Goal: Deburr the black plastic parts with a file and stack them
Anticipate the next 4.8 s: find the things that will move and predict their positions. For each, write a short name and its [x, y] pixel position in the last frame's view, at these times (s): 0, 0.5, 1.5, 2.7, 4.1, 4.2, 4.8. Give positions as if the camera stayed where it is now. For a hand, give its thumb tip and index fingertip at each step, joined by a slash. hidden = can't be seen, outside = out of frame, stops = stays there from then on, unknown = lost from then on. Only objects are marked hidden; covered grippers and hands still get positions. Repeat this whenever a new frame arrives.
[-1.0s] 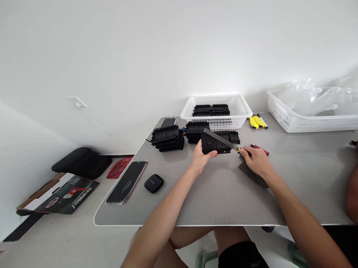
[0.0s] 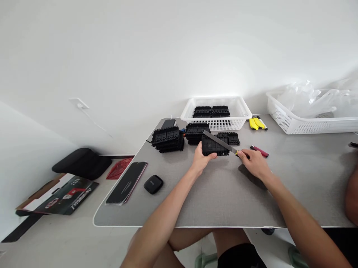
black rectangular plastic part: [215, 146] [213, 145] [214, 145] [211, 143] [207, 141] stops
flat file with black and yellow handle: [227, 146] [225, 146] [222, 148] [226, 145] [231, 143] [234, 142] [230, 143]
left hand: [219, 153]/[211, 142] [218, 152]/[210, 141] [217, 152]/[210, 143] [214, 150]/[206, 141] [211, 148]/[203, 138] stops
right hand: [237, 151]/[241, 161] [237, 152]/[241, 162] [236, 153]/[239, 158] [240, 151]/[242, 157] [244, 149]/[247, 158] [246, 149]/[247, 157] [244, 150]/[244, 150]

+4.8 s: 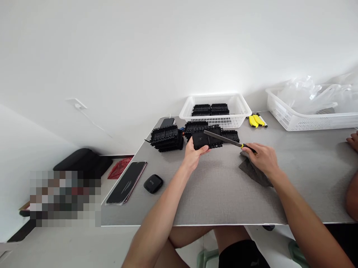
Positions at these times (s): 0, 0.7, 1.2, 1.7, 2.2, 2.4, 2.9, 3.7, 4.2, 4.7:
flat file with black and yellow handle: [230, 141] [232, 142] [233, 141] [234, 140] [240, 136] [243, 133] [239, 139] [233, 139] stops
right hand: [244, 148]/[244, 148] [246, 148]/[245, 148] [248, 146]/[246, 149] [248, 147]/[247, 150] [253, 144]/[254, 152] [254, 142]/[257, 153] [251, 145]/[255, 155] [247, 146]/[250, 155] [249, 145]/[251, 154] [249, 145]/[254, 156]

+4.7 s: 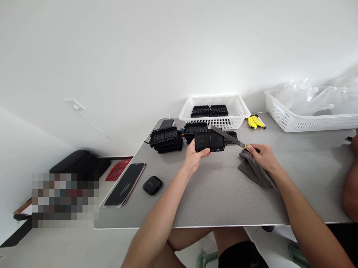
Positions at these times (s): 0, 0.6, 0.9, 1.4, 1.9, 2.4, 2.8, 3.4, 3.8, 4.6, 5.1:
black rectangular plastic part: [209, 142] [209, 141] [217, 142] [228, 154] [222, 149] [220, 149] [219, 149] [218, 147] [217, 147] [216, 146] [217, 143]
flat file with black and yellow handle: [234, 140] [239, 133] [238, 131] [248, 127] [227, 139] [224, 142] [222, 143] [226, 141] [223, 142] [225, 141] [234, 132]
left hand: [211, 149]/[204, 140] [211, 149]/[205, 140] [217, 151]/[209, 142] [220, 153]/[221, 148] [219, 151]/[218, 147] [217, 149]/[216, 145] [217, 149]/[215, 145] [216, 148]/[214, 144] [215, 147]/[213, 143] [213, 146]/[211, 142] [212, 145]/[210, 140]
right hand: [248, 146]/[253, 157] [250, 142]/[250, 152] [237, 147]/[238, 151] [241, 145]/[242, 144] [236, 149]/[235, 157] [234, 151]/[235, 162] [233, 153]/[234, 162] [235, 151]/[236, 162] [233, 152]/[233, 162] [235, 151]/[234, 162] [239, 148]/[235, 153]

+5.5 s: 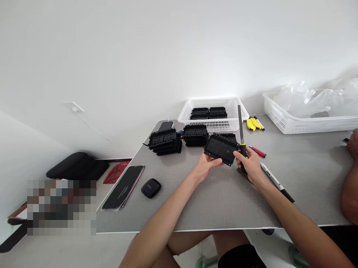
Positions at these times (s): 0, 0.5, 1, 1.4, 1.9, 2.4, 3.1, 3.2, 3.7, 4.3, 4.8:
black rectangular plastic part: [220, 150] [224, 154] [218, 151] [217, 150] [216, 148] stops
flat file with black and yellow handle: [242, 133] [240, 132] [217, 151] [217, 151] [218, 150] [221, 149] [221, 148] [219, 150] [228, 147] stops
left hand: [223, 160]/[219, 150] [223, 162]/[214, 144] [219, 157]/[210, 143] [218, 156]/[208, 143] [216, 155]/[207, 142] stops
right hand: [234, 152]/[237, 152] [239, 149]/[239, 150] [230, 158]/[231, 165] [230, 158]/[232, 166] [231, 157]/[233, 165] [234, 156]/[234, 163] [234, 156]/[235, 161] [233, 157]/[234, 162] [239, 154]/[240, 158] stops

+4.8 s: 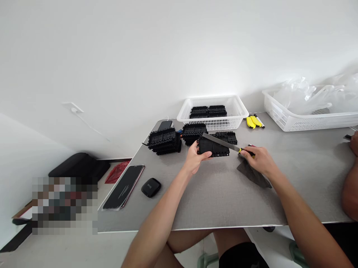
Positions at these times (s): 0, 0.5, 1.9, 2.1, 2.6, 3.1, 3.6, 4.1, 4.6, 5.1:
black rectangular plastic part: [214, 147] [212, 146] [209, 143] [211, 144] [210, 143] [210, 143] [212, 143] [211, 143] [212, 143] [225, 151]
flat file with black and yellow handle: [228, 145] [232, 143] [235, 139] [225, 143] [229, 141] [231, 139] [230, 141] [236, 137] [235, 133] [242, 130]
left hand: [214, 152]/[207, 143] [212, 151]/[205, 142] [211, 149]/[202, 140] [211, 150]/[203, 141] [210, 149]/[202, 139] [210, 149]/[203, 140] [211, 150]/[203, 141] [210, 149]/[203, 140] [211, 150]/[203, 140] [217, 150]/[210, 149]
right hand: [241, 152]/[242, 157] [244, 150]/[245, 156] [244, 148]/[247, 157] [239, 150]/[241, 158] [241, 149]/[242, 157] [243, 147]/[245, 156] [242, 148]/[244, 156] [245, 146]/[248, 156] [244, 144]/[243, 153] [238, 148]/[238, 146]

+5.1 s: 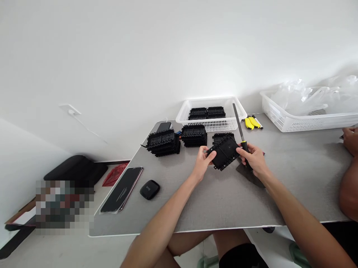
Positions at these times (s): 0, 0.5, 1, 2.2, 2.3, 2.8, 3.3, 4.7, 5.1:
black rectangular plastic part: [224, 153] [224, 156] [218, 152] [215, 150] [215, 151] [215, 150] [214, 149] [228, 146] [223, 151]
flat file with black and yellow handle: [241, 131] [234, 133] [220, 145] [226, 141] [223, 143] [229, 139] [231, 138] [246, 135] [245, 133]
left hand: [216, 152]/[209, 151] [219, 154]/[218, 150] [215, 151]/[213, 147] [210, 150]/[207, 144] [211, 150]/[207, 144] [210, 148]/[206, 144] [209, 148]/[205, 143] [217, 152]/[219, 148] [212, 148]/[213, 144]
right hand: [237, 149]/[237, 147] [240, 146]/[236, 154] [230, 155]/[231, 166] [236, 151]/[234, 155] [234, 152]/[232, 156] [238, 151]/[237, 154] [239, 149]/[237, 153] [236, 152]/[242, 149] [236, 151]/[241, 149]

